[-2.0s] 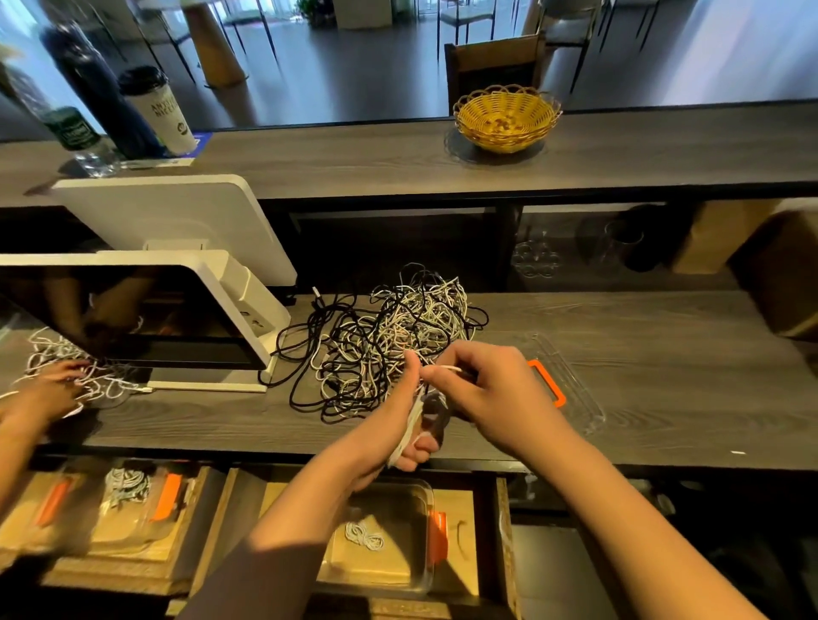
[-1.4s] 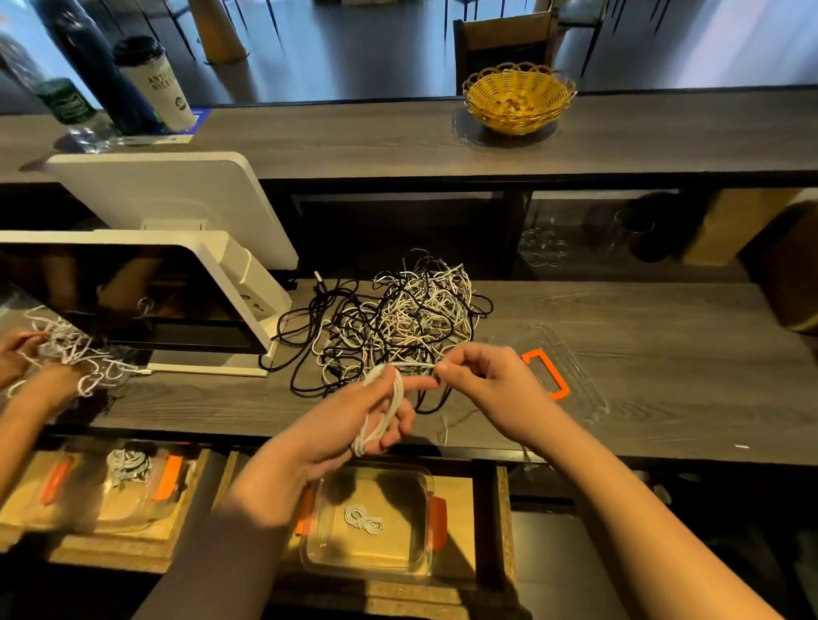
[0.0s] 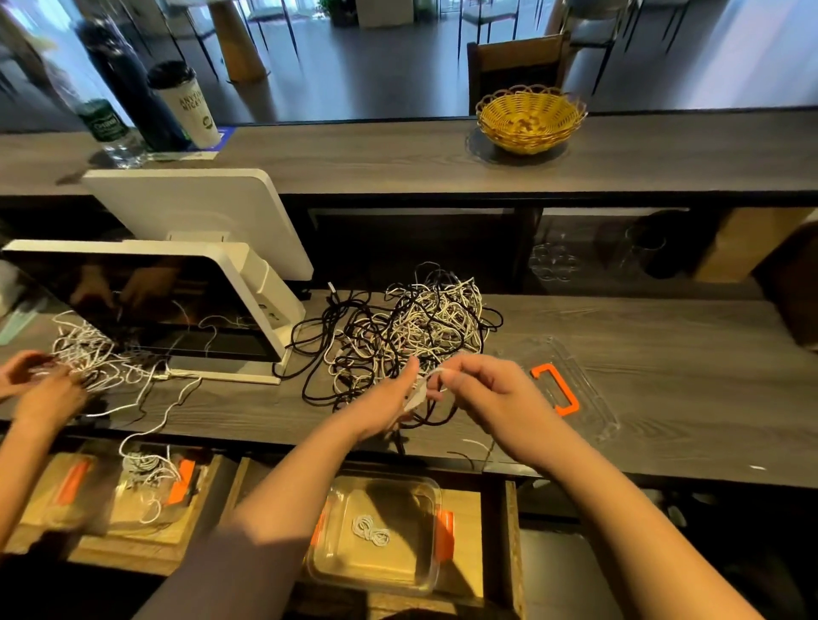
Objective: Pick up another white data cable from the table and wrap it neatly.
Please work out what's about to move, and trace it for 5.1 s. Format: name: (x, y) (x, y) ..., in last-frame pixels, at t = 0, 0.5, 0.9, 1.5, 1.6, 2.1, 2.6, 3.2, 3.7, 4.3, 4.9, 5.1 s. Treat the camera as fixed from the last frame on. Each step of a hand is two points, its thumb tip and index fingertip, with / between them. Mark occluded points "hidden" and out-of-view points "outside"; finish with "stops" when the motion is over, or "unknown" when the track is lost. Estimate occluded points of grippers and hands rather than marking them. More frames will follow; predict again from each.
white data cable: (417, 394) (452, 418) (412, 373) (401, 385) (401, 391) (401, 418) (359, 368) (412, 395) (431, 442) (414, 410) (412, 411) (414, 428)
left hand: (418, 353)/(434, 401) (480, 425)/(492, 457) (418, 329)/(461, 338) (411, 345)/(446, 366) (415, 356)/(447, 377) (429, 389)/(455, 403) (335, 327)/(377, 310) (405, 344)/(447, 383) (453, 427)/(465, 453) (389, 362)/(438, 358) (399, 374)/(423, 363) (414, 377)/(417, 405)
right hand: (444, 372)/(428, 388) (482, 338)/(471, 350) (480, 350)/(476, 374) (499, 362)/(488, 384) (512, 357)/(501, 378) (513, 355)/(503, 380) (430, 418)/(435, 447) (410, 436)/(405, 454) (453, 396)/(466, 402) (395, 431)/(388, 439) (413, 443)/(415, 447) (416, 454)/(421, 462)

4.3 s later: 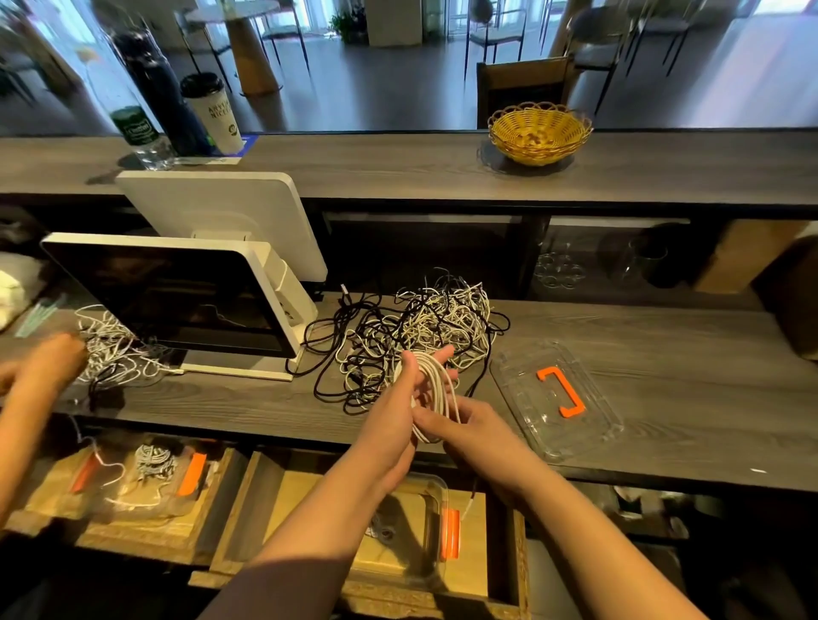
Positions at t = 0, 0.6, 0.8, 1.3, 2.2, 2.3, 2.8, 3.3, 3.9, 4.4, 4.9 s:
white data cable: (433, 394) (431, 394) (433, 411) (446, 421) (406, 379) (417, 387) (436, 377) (441, 353) (450, 350) (453, 386) (458, 396)
left hand: (411, 348)/(456, 347) (420, 359)/(441, 351) (433, 364)/(435, 390) (447, 369)/(422, 414) (424, 384)/(422, 404) (419, 382)/(422, 407) (423, 347)/(440, 384) (421, 331)/(430, 363) (458, 342)/(470, 364) (462, 388)/(464, 375) (463, 402)/(464, 383)
right hand: (415, 412)/(408, 420) (432, 423)/(435, 426) (435, 433)/(440, 440) (472, 392)/(465, 396) (413, 385)/(418, 389) (417, 377)/(415, 385) (434, 364)/(429, 368) (431, 390)/(427, 376) (470, 331)/(458, 324) (481, 364)/(456, 353) (474, 375)/(464, 365)

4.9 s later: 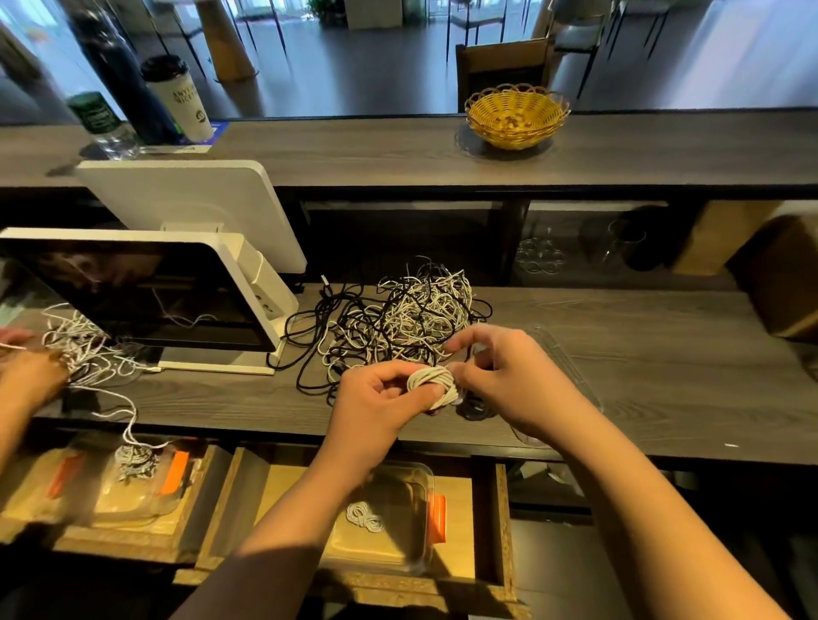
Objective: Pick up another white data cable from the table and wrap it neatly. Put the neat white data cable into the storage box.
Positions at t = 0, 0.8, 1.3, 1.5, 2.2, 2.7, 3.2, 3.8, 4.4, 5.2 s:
white data cable: (433, 385) (440, 368) (445, 357) (446, 356) (439, 363) (427, 368) (417, 365) (398, 367) (372, 502) (395, 504)
left hand: (439, 391)/(439, 371) (414, 362)/(434, 358) (422, 351)/(407, 372) (419, 350)/(415, 376) (417, 369)/(419, 387) (397, 367)/(399, 395) (402, 361)/(405, 395) (355, 360)/(369, 369) (355, 509)/(352, 497) (380, 405)/(391, 397)
right hand: (450, 364)/(440, 353) (446, 391)/(434, 364) (440, 378)/(434, 349) (440, 372)/(437, 346) (431, 368)/(435, 358) (436, 373)/(418, 384) (429, 376)/(423, 374) (398, 363)/(379, 372) (371, 493)/(389, 491) (414, 385)/(414, 387)

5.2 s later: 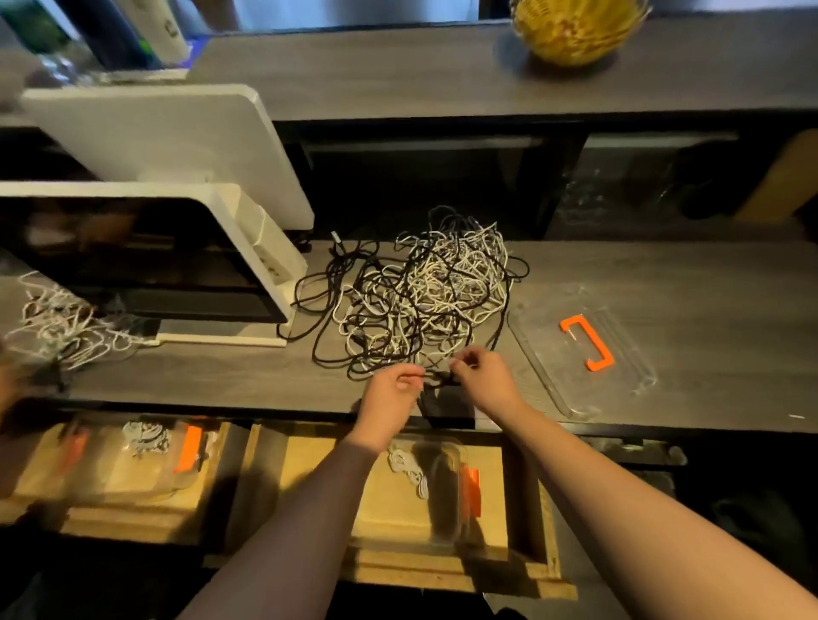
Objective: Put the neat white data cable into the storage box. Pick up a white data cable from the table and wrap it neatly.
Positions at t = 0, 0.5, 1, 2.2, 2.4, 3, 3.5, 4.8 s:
white data cable: hidden (448, 299) (459, 268) (523, 127) (541, 99) (468, 206) (470, 222) (456, 327)
left hand: (414, 382)/(425, 372) (432, 302)/(446, 293) (452, 260)/(460, 258) (547, 87)/(572, 71) (557, 65)/(580, 39) (380, 172)/(376, 224) (454, 144)/(450, 242) (377, 309)/(383, 354)
right hand: (452, 360)/(452, 362) (451, 305)/(455, 297) (452, 268)/(455, 286) (507, 168)/(516, 133) (520, 169)/(502, 181) (549, 180)/(531, 180) (469, 226)/(456, 260) (527, 292)/(516, 332)

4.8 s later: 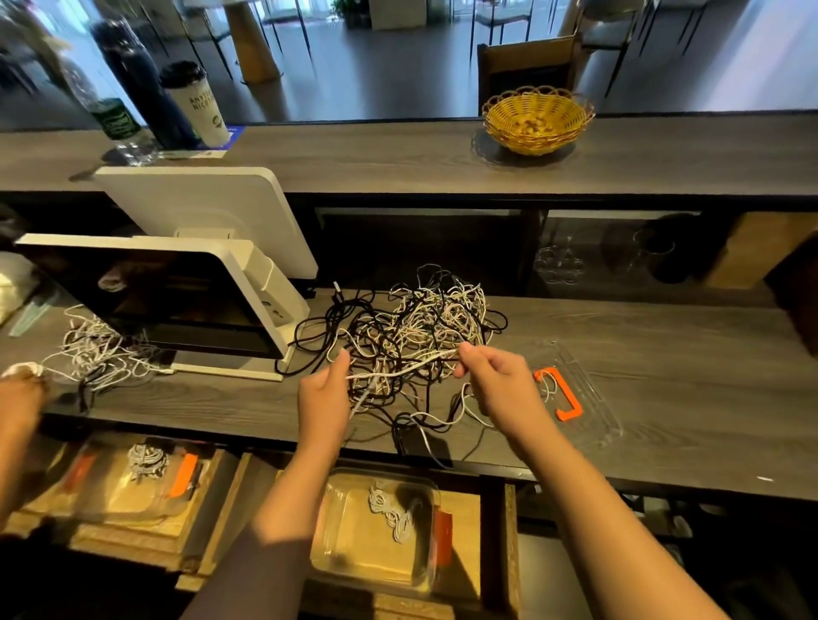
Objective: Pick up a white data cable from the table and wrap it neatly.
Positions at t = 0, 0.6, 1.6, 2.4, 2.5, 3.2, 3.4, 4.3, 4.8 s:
white data cable: (406, 367) (416, 420) (398, 384) (338, 369) (338, 392) (349, 405) (356, 416) (344, 374) (333, 361)
left hand: (344, 349)/(345, 388) (416, 350)/(415, 390) (399, 343)/(406, 343) (330, 322)/(361, 343) (339, 329)/(366, 358) (359, 353)/(375, 423) (387, 431)/(366, 461) (336, 322)/(388, 332) (315, 303)/(370, 298)
right hand: (464, 340)/(454, 373) (419, 374)/(405, 380) (414, 392)/(409, 429) (346, 419)/(350, 441) (323, 434)/(326, 444) (340, 396)/(369, 401) (360, 386)/(366, 385) (399, 386)/(399, 404) (350, 407)/(355, 422)

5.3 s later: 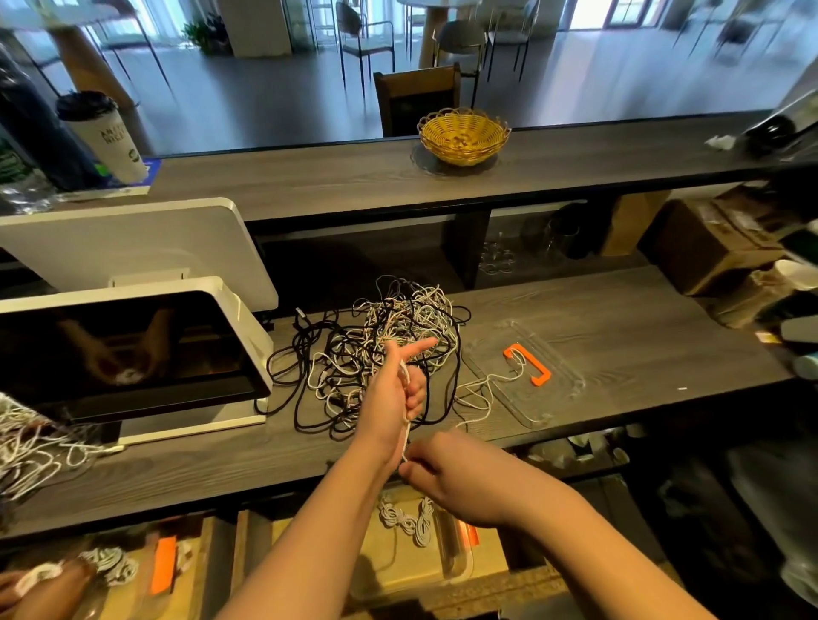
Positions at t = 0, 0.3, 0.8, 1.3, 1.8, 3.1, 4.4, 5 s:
white data cable: (406, 403) (425, 391) (456, 423) (431, 426) (423, 370) (486, 386) (481, 376) (447, 372)
left hand: (395, 338)/(437, 342) (421, 342)/(468, 369) (484, 400)/(495, 440) (441, 373)/(477, 379) (387, 338)/(421, 318) (462, 325)/(511, 379) (469, 324)/(506, 317) (414, 321)/(452, 294)
right hand: (397, 462)/(412, 475) (417, 420)/(424, 444) (458, 383)/(475, 385) (485, 368)/(492, 381) (500, 378)/(509, 390) (491, 415)/(497, 432) (515, 358)/(518, 371) (493, 394)/(492, 414)

